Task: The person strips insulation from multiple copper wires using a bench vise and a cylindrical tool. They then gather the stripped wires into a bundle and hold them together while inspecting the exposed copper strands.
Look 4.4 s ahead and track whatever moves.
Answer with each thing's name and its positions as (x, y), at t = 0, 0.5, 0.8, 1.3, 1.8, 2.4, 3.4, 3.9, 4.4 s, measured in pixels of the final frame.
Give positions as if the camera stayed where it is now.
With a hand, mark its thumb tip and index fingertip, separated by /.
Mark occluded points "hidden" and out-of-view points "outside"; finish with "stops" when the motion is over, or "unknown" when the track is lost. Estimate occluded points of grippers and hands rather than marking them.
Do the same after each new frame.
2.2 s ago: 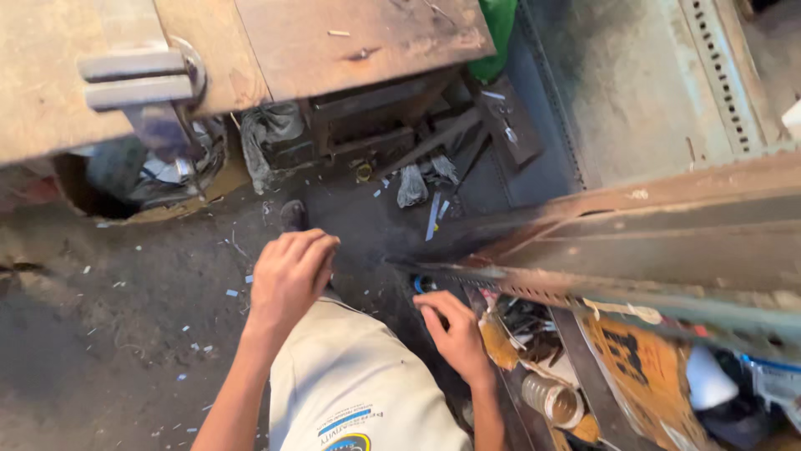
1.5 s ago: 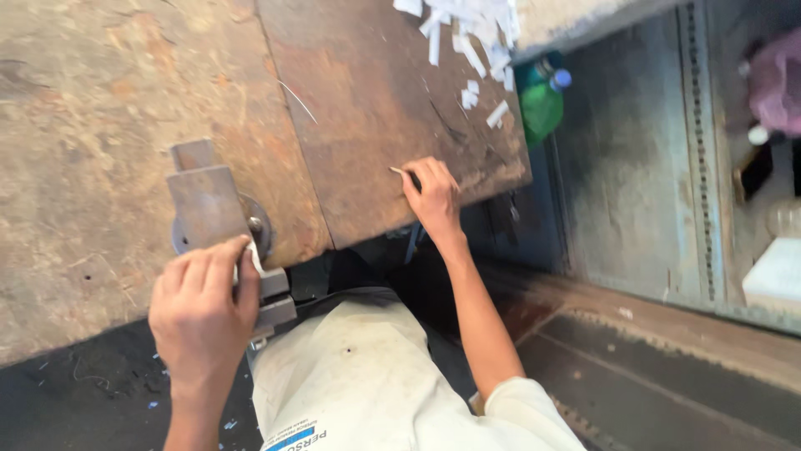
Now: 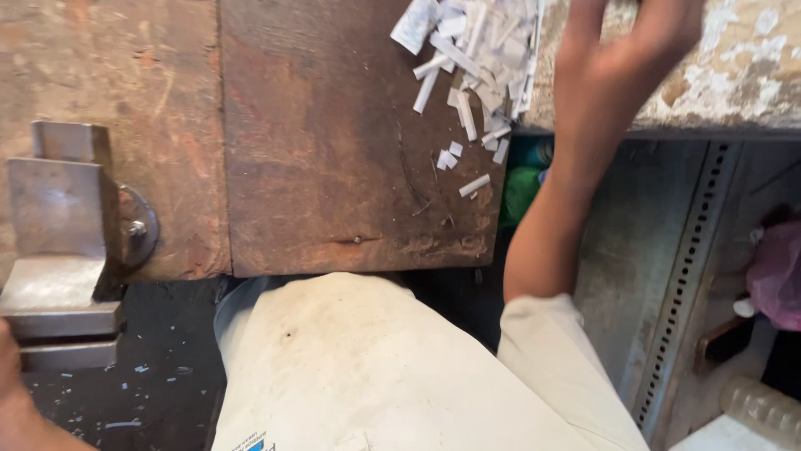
twisted forked wire: (403, 150) (403, 150) (403, 150) (371, 151) (288, 183) (305, 206) (315, 216) (320, 201) (310, 201)
thin wire with small end connector: (436, 178) (436, 178) (440, 200) (438, 157) (340, 125) stops
right hand: (587, 8)/outside (444, 211)/(451, 202) (438, 216)/(446, 205) (435, 183)/(442, 177) (368, 151)/(372, 135) (329, 209)/(321, 201) (354, 198)/(349, 190) (367, 178)/(359, 175) (394, 170)/(384, 159)

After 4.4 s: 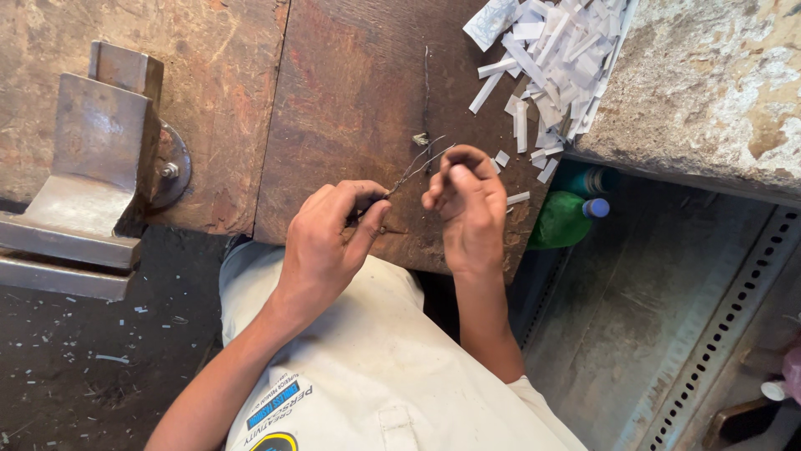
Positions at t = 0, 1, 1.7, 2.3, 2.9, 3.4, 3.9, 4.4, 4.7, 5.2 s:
twisted forked wire: (403, 179) (406, 202) (296, 167) outside outside outside outside hidden hidden hidden
thin wire with small end connector: (425, 106) (425, 106) (451, 120) outside outside outside outside outside outside outside
left hand: (385, 209)/(378, 193) (387, 218)/(381, 203) (286, 228)/(272, 206) outside outside outside outside outside outside outside
right hand: (461, 168)/(453, 154) (437, 187)/(437, 157) (450, 141)/(459, 131) outside outside outside outside outside outside outside

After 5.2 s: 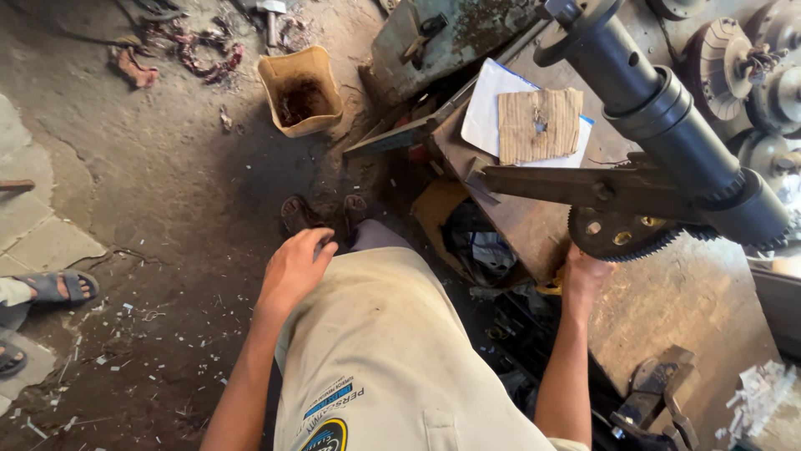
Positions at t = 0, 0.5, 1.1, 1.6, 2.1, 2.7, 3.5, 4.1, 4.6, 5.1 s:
bundle of copper wires: hidden hidden hidden hidden (326, 76) (385, 194) (373, 257) (365, 252) (387, 294) (395, 290)
thin wire with small end connector: (516, 248) (565, 250) stops
left hand: (333, 246)/(328, 231) (361, 243)/(358, 228) (510, 113)/(508, 89) (454, 95)/(449, 72) (295, 49)/(317, 53) (362, 195)/(380, 222) (320, 245)/(369, 288) (348, 258)/(363, 282) (393, 307)/(377, 306) (401, 304)/(381, 299)
right hand: (581, 233)/(591, 224) (790, 345)/(795, 333) (730, 252)/(743, 196) (750, 234)/(757, 189) (780, 231)/(780, 187) (721, 266)/(731, 223) (409, 244)/(416, 241) (427, 237)/(417, 213) (399, 302)/(400, 299) (404, 295)/(415, 299)

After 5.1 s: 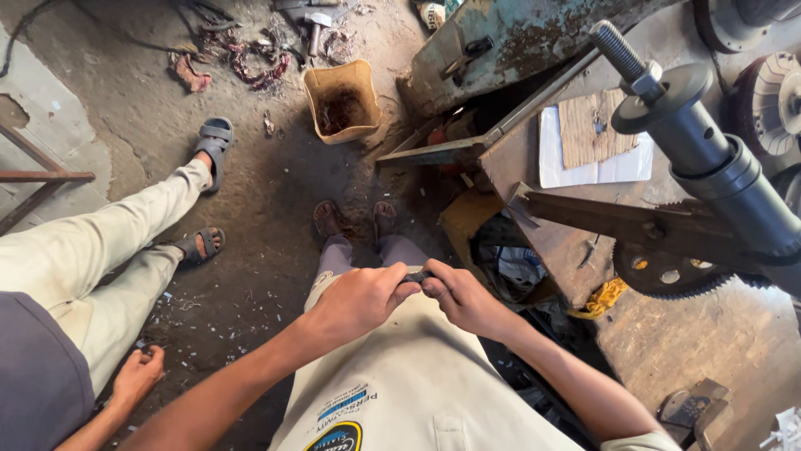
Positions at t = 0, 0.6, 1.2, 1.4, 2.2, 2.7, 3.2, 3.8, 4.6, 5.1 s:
bundle of copper wires: (411, 276) (432, 294) (494, 445) outside outside outside outside outside outside outside
left hand: (417, 290)/(396, 284) (428, 298)/(414, 298) outside/(498, 440) outside outside outside outside outside outside outside
right hand: (420, 280)/(430, 286) (481, 309)/(459, 297) outside/(473, 450) outside outside outside outside outside outside outside

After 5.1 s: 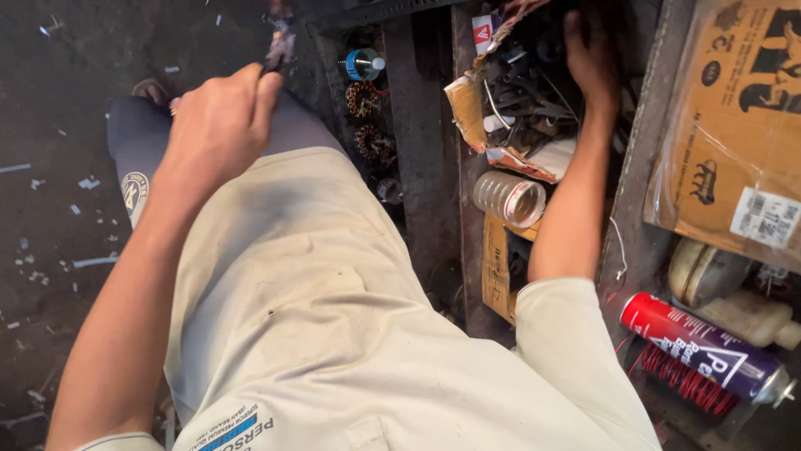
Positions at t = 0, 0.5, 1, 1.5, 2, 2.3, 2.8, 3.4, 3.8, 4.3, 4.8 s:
bundle of copper wires: (275, 60) (290, 59) (207, 127) (143, 196) outside hidden hidden hidden hidden hidden hidden
hollow steel cylinder: hidden hidden hidden (542, 105) (280, 98) outside hidden hidden hidden hidden hidden
left hand: (273, 78)/(253, 99) (295, 73)/(271, 92) (215, 146)/(204, 165) (152, 222)/(139, 240) outside unknown
right hand: (573, 16)/(593, 3) outside outside (564, 107)/(556, 99) (311, 55)/(270, 64) outside unknown

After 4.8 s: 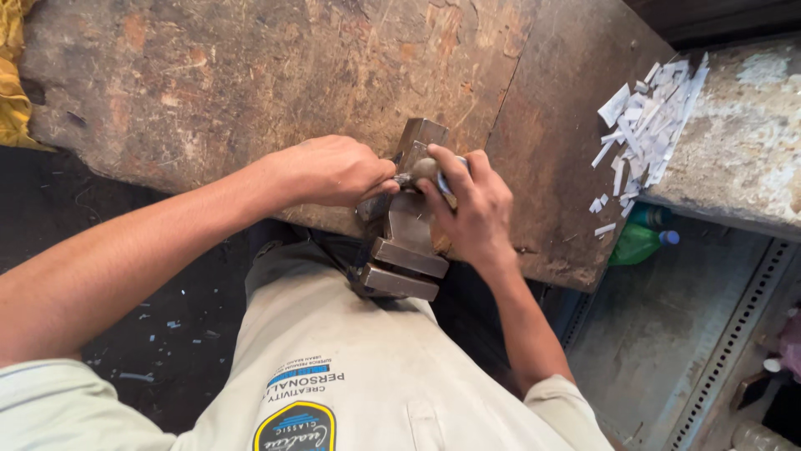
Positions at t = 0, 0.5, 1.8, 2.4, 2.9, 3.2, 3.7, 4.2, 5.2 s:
hollow steel cylinder: (437, 177) (465, 201) (464, 178) (471, 172) (453, 190) (453, 187) (443, 189) (490, 214) (460, 192)
left hand: (396, 192)/(373, 184) (388, 195)/(365, 187) (383, 192)/(360, 188) (388, 187)/(365, 187) (391, 185)/(367, 186) (396, 183)/(371, 183) (400, 192)/(380, 178) (394, 199)/(375, 184) (370, 206)/(347, 193)
right hand: (428, 184)/(451, 152) (432, 204)/(457, 170) (449, 187)/(470, 153) (458, 182)/(482, 154) (454, 202)/(477, 178) (445, 198)/(467, 176) (430, 206)/(443, 177) (454, 213)/(486, 188) (449, 179)/(476, 169)

